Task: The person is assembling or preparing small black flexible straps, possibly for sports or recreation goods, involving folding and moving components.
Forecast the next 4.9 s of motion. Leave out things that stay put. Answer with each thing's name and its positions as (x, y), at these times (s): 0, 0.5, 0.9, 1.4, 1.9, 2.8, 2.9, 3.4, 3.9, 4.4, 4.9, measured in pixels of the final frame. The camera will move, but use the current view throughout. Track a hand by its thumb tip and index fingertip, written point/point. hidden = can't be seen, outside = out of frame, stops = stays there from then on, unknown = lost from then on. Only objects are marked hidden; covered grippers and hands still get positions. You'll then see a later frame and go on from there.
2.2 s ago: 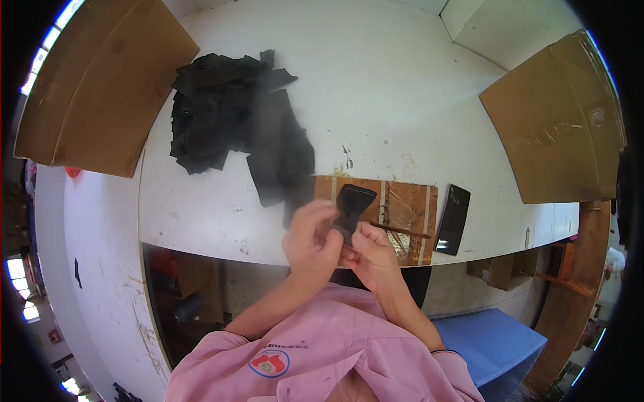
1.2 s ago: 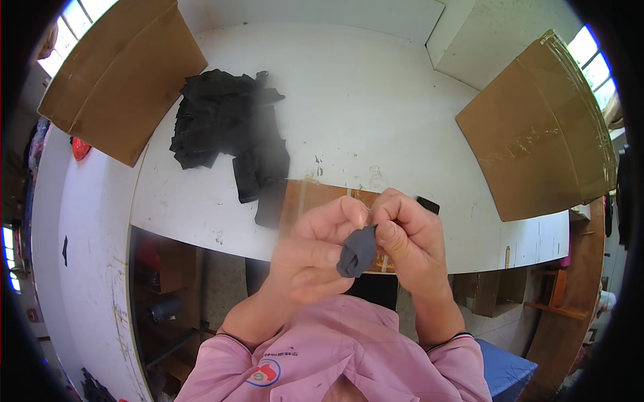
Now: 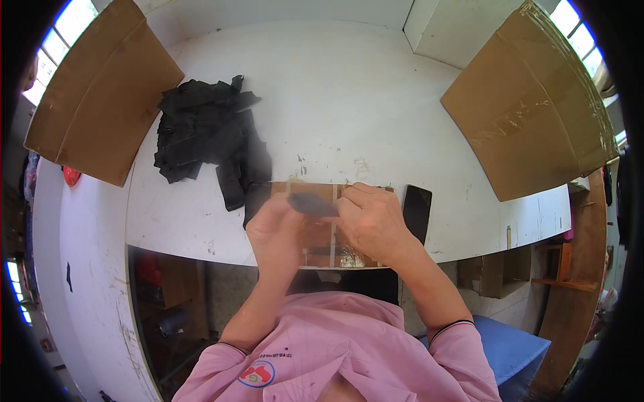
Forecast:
black fabric strap: (313, 206) (342, 207) (342, 211) (337, 216) (342, 219) (339, 209) (337, 204) (432, 125) stops
black fabric strap: (256, 201) (256, 201) (256, 201) (256, 201) (256, 201) (256, 201) (256, 201) (256, 201) (286, 237) (324, 245) (315, 246)
left hand: (309, 212)/(310, 209) (351, 218)/(348, 215) (348, 215)/(347, 205) (340, 219)/(347, 203) (351, 220)/(347, 214) (316, 209)/(317, 202) (305, 203)/(305, 196) (255, 215)/(254, 219) (286, 239)/(287, 227) (304, 244)/(308, 238) (297, 247)/(299, 249)
right hand: (327, 226)/(341, 212) (334, 219)/(340, 217) (336, 219)/(338, 213) (336, 224)/(334, 208) (332, 226)/(333, 219) (330, 225)/(343, 222) (331, 223)/(344, 220) (315, 255)/(319, 250) (315, 253)/(313, 246) (327, 248)/(333, 242) (333, 253)/(327, 245)

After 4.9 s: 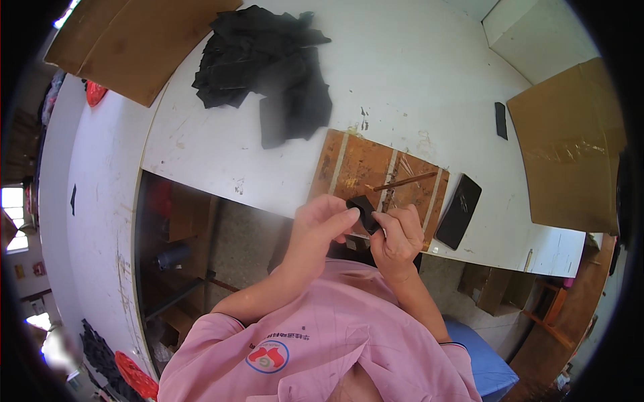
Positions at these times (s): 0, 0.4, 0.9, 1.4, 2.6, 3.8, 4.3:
black fabric strap: (363, 213) (322, 193) (297, 159) (235, 196) (245, 226) hidden hidden
left hand: (347, 211)/(346, 213) (347, 215)/(345, 213) (285, 196)/(280, 183) (219, 213)/(208, 205) (231, 238)/(229, 235) (310, 306)/(316, 262) (330, 236)/(336, 202)
right hand: (377, 225)/(377, 216) (349, 221)/(354, 205) (309, 183)/(300, 167) (243, 207)/(241, 200) (236, 220)/(245, 228) (232, 209)/(225, 223) (245, 225)/(238, 234)

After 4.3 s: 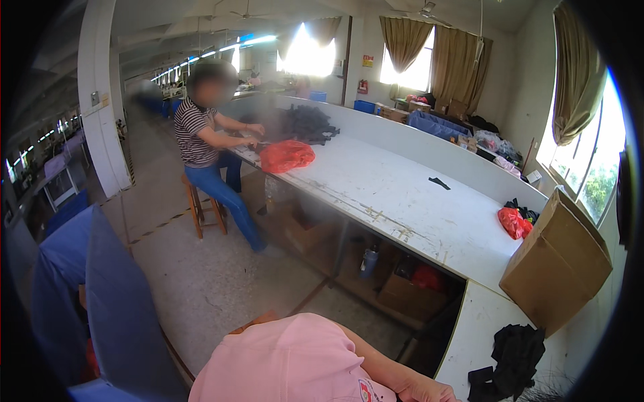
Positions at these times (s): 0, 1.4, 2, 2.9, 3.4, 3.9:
black fabric strap: (482, 377) (482, 377) (482, 377) (482, 377) (482, 377) (475, 350)
left hand: outside outside outside outside outside (484, 347)/(485, 342)
right hand: (435, 363)/(429, 357) outside outside outside outside outside

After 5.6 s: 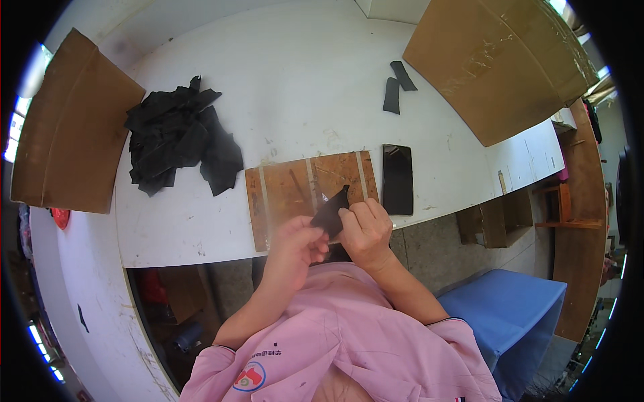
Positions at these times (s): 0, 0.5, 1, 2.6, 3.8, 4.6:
black fabric strap: (331, 213) (315, 215) (300, 219) (278, 242) (304, 185) (311, 188)
left hand: (318, 228)/(318, 229) (285, 223)/(290, 217) (284, 221)/(282, 218) (263, 246)/(272, 219) (276, 174)/(288, 159) (289, 184)/(288, 165)
right hand: (351, 223)/(348, 214) (322, 237)/(328, 233) (306, 237)/(318, 230) (288, 220)/(291, 232) (304, 163)/(309, 179) (303, 169)/(306, 179)

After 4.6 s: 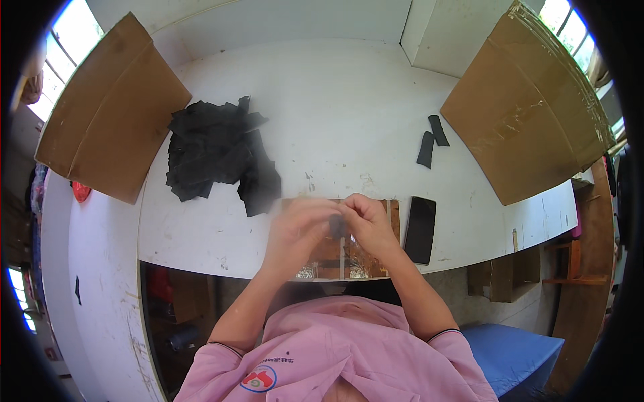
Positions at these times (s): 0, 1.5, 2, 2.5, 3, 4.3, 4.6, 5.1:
black fabric strap: (337, 225) (332, 225) (414, 131) stops
black fabric strap: (257, 195) (257, 195) (252, 188) (234, 193) (278, 266) (376, 281) (370, 275) (360, 269)
left hand: (324, 222)/(326, 205) (305, 211)/(314, 211) (257, 192)/(237, 189) (220, 182)/(217, 184) (259, 238)/(255, 230) (360, 271)/(362, 276) (354, 271)/(357, 271) (341, 268)/(341, 265)
right hand: (338, 210)/(338, 219) (330, 239)/(345, 236) (373, 237)/(364, 247) (322, 267)/(332, 271) (317, 285)/(328, 274) (378, 281)/(382, 278) (378, 280)/(380, 274) (362, 286)/(365, 278)

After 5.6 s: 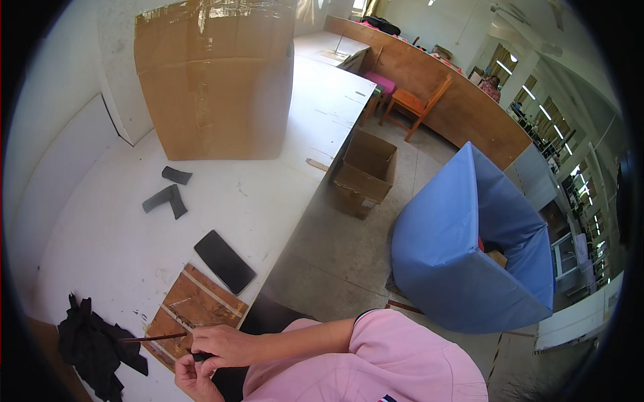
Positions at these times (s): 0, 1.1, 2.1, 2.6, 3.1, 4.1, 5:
black fabric strap: (201, 356) (186, 345) (177, 350) (188, 378) (176, 365) (144, 335) (141, 337)
left hand: (197, 359)/(195, 358) (187, 356)/(174, 350) (185, 361)/(173, 356) (183, 380)/(166, 360) (172, 359)/(168, 356) (136, 341)/(130, 323) (140, 346)/(137, 339)
right hand: (206, 371)/(200, 350) (189, 357)/(199, 360) (188, 366)/(187, 360) (181, 365)/(187, 365) (177, 363)/(181, 356) (136, 321)/(147, 327) (156, 338)/(157, 324)

